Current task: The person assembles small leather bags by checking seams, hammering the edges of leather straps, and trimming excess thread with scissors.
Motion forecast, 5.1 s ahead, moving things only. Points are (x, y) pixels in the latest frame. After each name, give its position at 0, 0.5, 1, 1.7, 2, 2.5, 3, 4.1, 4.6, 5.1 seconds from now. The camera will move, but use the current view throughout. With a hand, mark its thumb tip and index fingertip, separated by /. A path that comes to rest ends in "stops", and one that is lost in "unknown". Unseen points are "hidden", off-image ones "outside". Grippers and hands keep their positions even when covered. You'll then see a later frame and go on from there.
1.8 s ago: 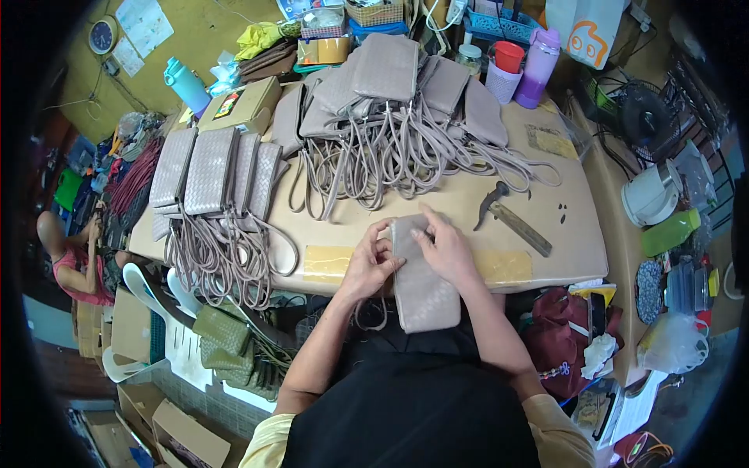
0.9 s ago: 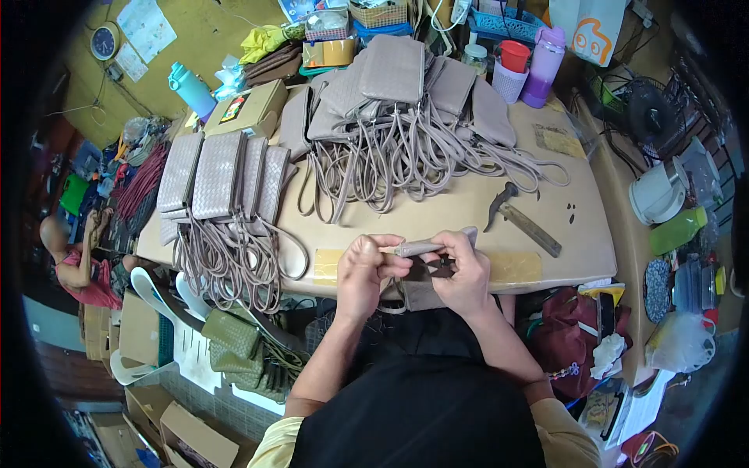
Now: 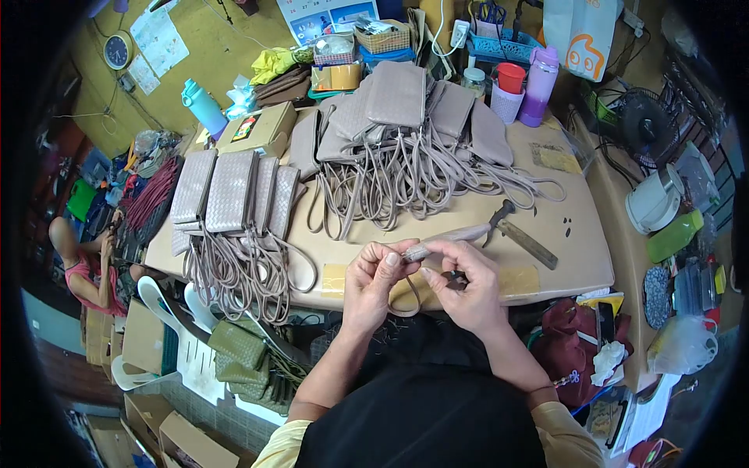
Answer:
taupe woven leather zip pouch with wrist strap: (445, 241) (447, 219) (410, 203) (425, 204) (415, 219) (420, 242) (412, 241) (434, 251) (437, 286) (409, 276)
black thread snips: (454, 280) (460, 240) (406, 224) (420, 231) (455, 252) (492, 278) (482, 273) (497, 254) (490, 261) (537, 246)
left hand: (392, 253)/(398, 259) (426, 257)/(420, 230) (358, 212)/(370, 214) (387, 237)/(389, 241) (421, 269)/(415, 267) (440, 286)/(443, 271) (439, 267)/(436, 267) (419, 251)/(421, 241) (433, 267)/(425, 239) (404, 252)/(398, 227)
right hand: (428, 272)/(428, 243) (428, 234)/(437, 238) (412, 234)/(413, 211) (415, 239)/(425, 219) (437, 249)/(442, 242) (485, 278)/(488, 269) (473, 283)/(485, 263) (475, 250)/(481, 230) (466, 254)/(467, 263) (532, 250)/(540, 241)

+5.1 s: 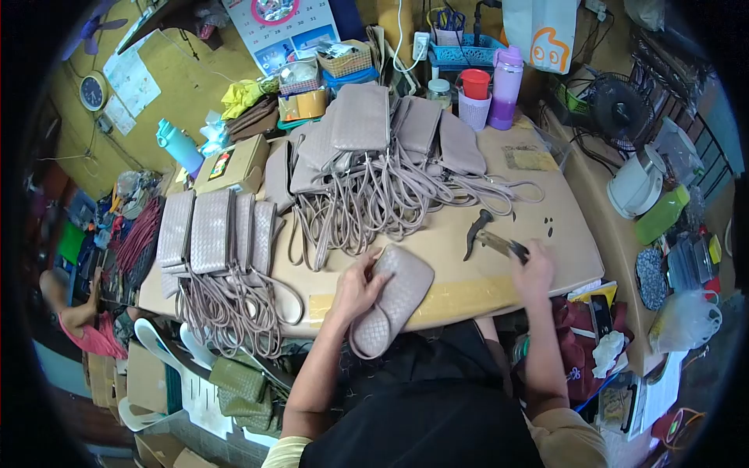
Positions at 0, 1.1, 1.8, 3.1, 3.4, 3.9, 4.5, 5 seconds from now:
taupe woven leather zip pouch with wrist strap: (392, 298) (386, 297) (431, 258) (401, 284) (396, 273) (398, 284) (399, 286) (405, 290)
black thread snips: (518, 252) (546, 259) hidden (437, 263) (443, 264) (439, 276) (443, 270) (447, 264)
left hand: (385, 275)/(376, 251) (360, 285)/(365, 270) (406, 256)/(400, 236) (416, 274)/(413, 256) (434, 301)/(428, 301) (417, 291)/(410, 273) (422, 289)/(413, 259) (408, 272)/(406, 273)
right hand: (514, 256)/(521, 246) (545, 257)/(547, 255) (457, 230)/(463, 218) (430, 279)/(420, 265) (428, 275)/(422, 265) (424, 279)/(423, 275) (426, 263)/(433, 262) (421, 264)/(425, 259)

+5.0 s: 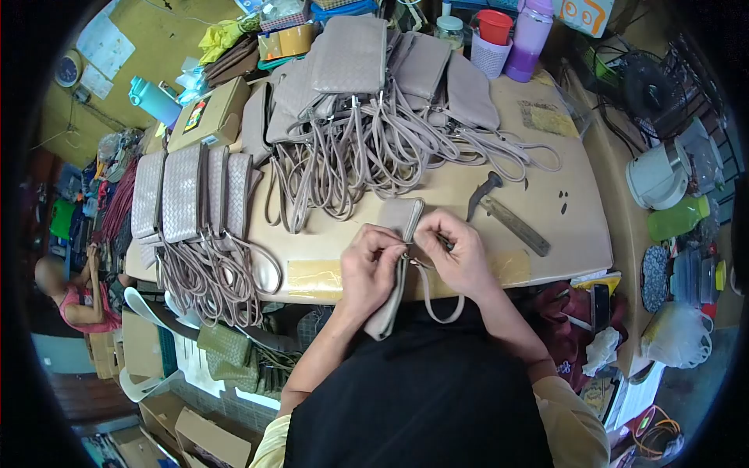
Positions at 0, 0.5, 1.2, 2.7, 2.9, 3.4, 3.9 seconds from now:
taupe woven leather zip pouch with wrist strap: (393, 269) (395, 268) (406, 268) (422, 264) (410, 270) (407, 266) (398, 265)
black thread snips: (446, 242) (413, 247) (434, 243) (456, 271) (437, 278) hidden hidden
left hand: (398, 247)/(395, 247) (378, 241)/(382, 245) (398, 248)/(392, 249) (448, 293)/(425, 205) (426, 288)/(413, 200) (393, 270)/(392, 229) (386, 266)/(378, 209)
right hand: (414, 241)/(420, 232) (414, 258)/(419, 237) (435, 251)/(440, 232) (459, 266)/(450, 252) (440, 271)/(428, 257) (448, 230)/(435, 215) (404, 250)/(426, 191)

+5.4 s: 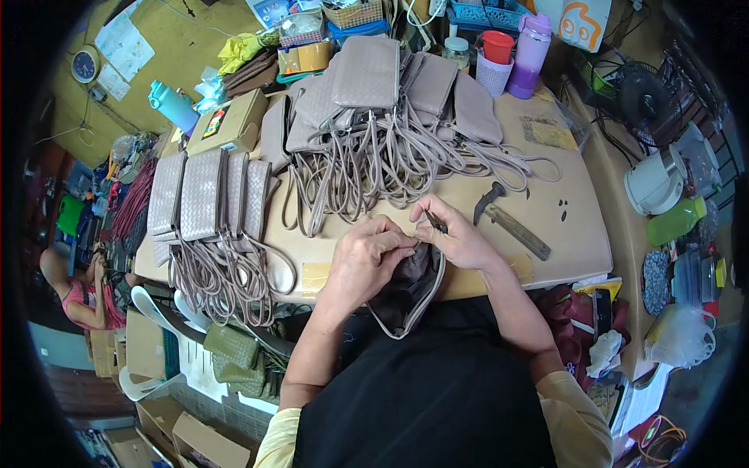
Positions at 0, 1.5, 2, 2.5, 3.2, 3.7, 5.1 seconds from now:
black thread snips: (435, 221) (445, 219) (445, 224) (426, 250) (408, 266) (433, 238) (448, 234)
left hand: (405, 248)/(411, 235) (405, 258)/(404, 249) (376, 245)/(373, 237) (382, 266)/(387, 223) (381, 258)/(386, 220) (395, 264)/(402, 248) (332, 230)/(343, 232)
right hand: (412, 230)/(415, 221) (417, 229)/(425, 224) (418, 234)/(421, 229) (399, 254)/(402, 246) (405, 262)/(399, 252) (404, 238)/(412, 240) (424, 244)/(430, 221)

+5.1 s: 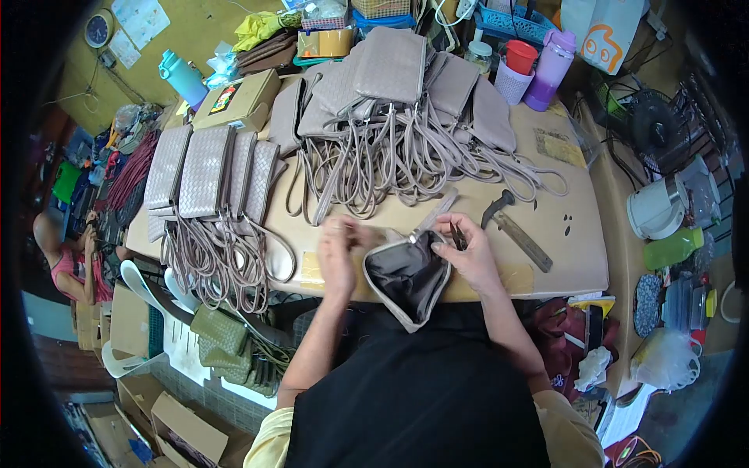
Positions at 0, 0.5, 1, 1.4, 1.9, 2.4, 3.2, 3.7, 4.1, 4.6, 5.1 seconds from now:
taupe woven leather zip pouch with wrist strap: (408, 277) (420, 283) (418, 285) (417, 293) (423, 283) (416, 289) (414, 281) (412, 285) (407, 285) (404, 290) (420, 289)
black thread snips: (458, 236) (468, 239) (465, 252) (432, 275) (484, 237) (439, 274) (449, 243) (440, 257) (455, 255) (447, 255) (450, 269)
left hand: (341, 221)/(352, 224) (427, 277)/(399, 248) (418, 278)/(397, 255) (424, 283)/(407, 262) (417, 273)/(415, 247) (413, 270)/(411, 250) (403, 258)/(403, 246) (404, 258)/(399, 252) (373, 236)/(374, 242) (399, 277)/(389, 261) (411, 271)/(407, 259)
right hand: (433, 245)/(441, 222) (442, 238)/(443, 241) (437, 245)/(438, 240) (438, 266)/(426, 258) (451, 234)/(458, 239) (438, 263)/(434, 256) (425, 250)/(426, 253) (422, 260)/(427, 257) (427, 257)/(426, 257) (418, 263)/(419, 255) (433, 262)/(441, 248)

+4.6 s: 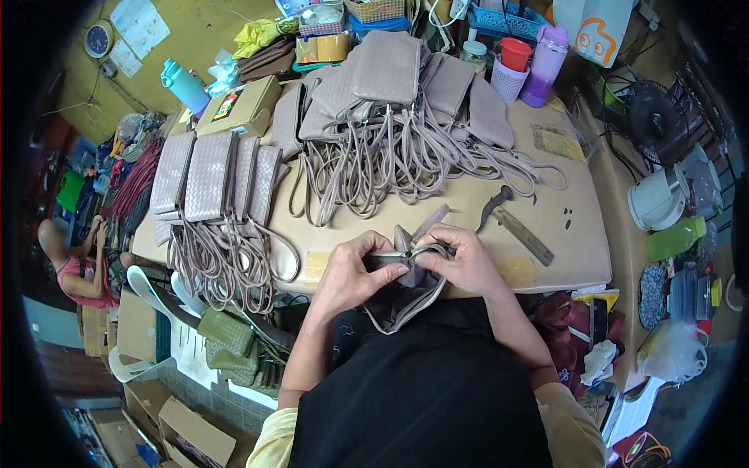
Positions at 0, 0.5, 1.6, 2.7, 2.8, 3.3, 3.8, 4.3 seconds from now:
taupe woven leather zip pouch with wrist strap: (405, 284) (420, 282) (435, 270) (357, 226) (374, 220) (407, 238) (421, 262) (392, 290)
black thread snips: (445, 248) (448, 261) (495, 225) (456, 217) stops
left hand: (400, 272)/(389, 257) (410, 265)/(405, 253) (391, 238)/(401, 236) (289, 219)/(295, 205) (298, 228)/(295, 214) (318, 238)/(331, 233) (384, 300)/(382, 283) (399, 235)/(406, 212)
right hand: (418, 257)/(419, 250) (432, 256)/(440, 242) (463, 225)/(464, 221) (421, 281)/(408, 253) (422, 256)/(425, 229) (478, 216)/(480, 212) (466, 225)/(453, 210) (423, 238)/(417, 223)

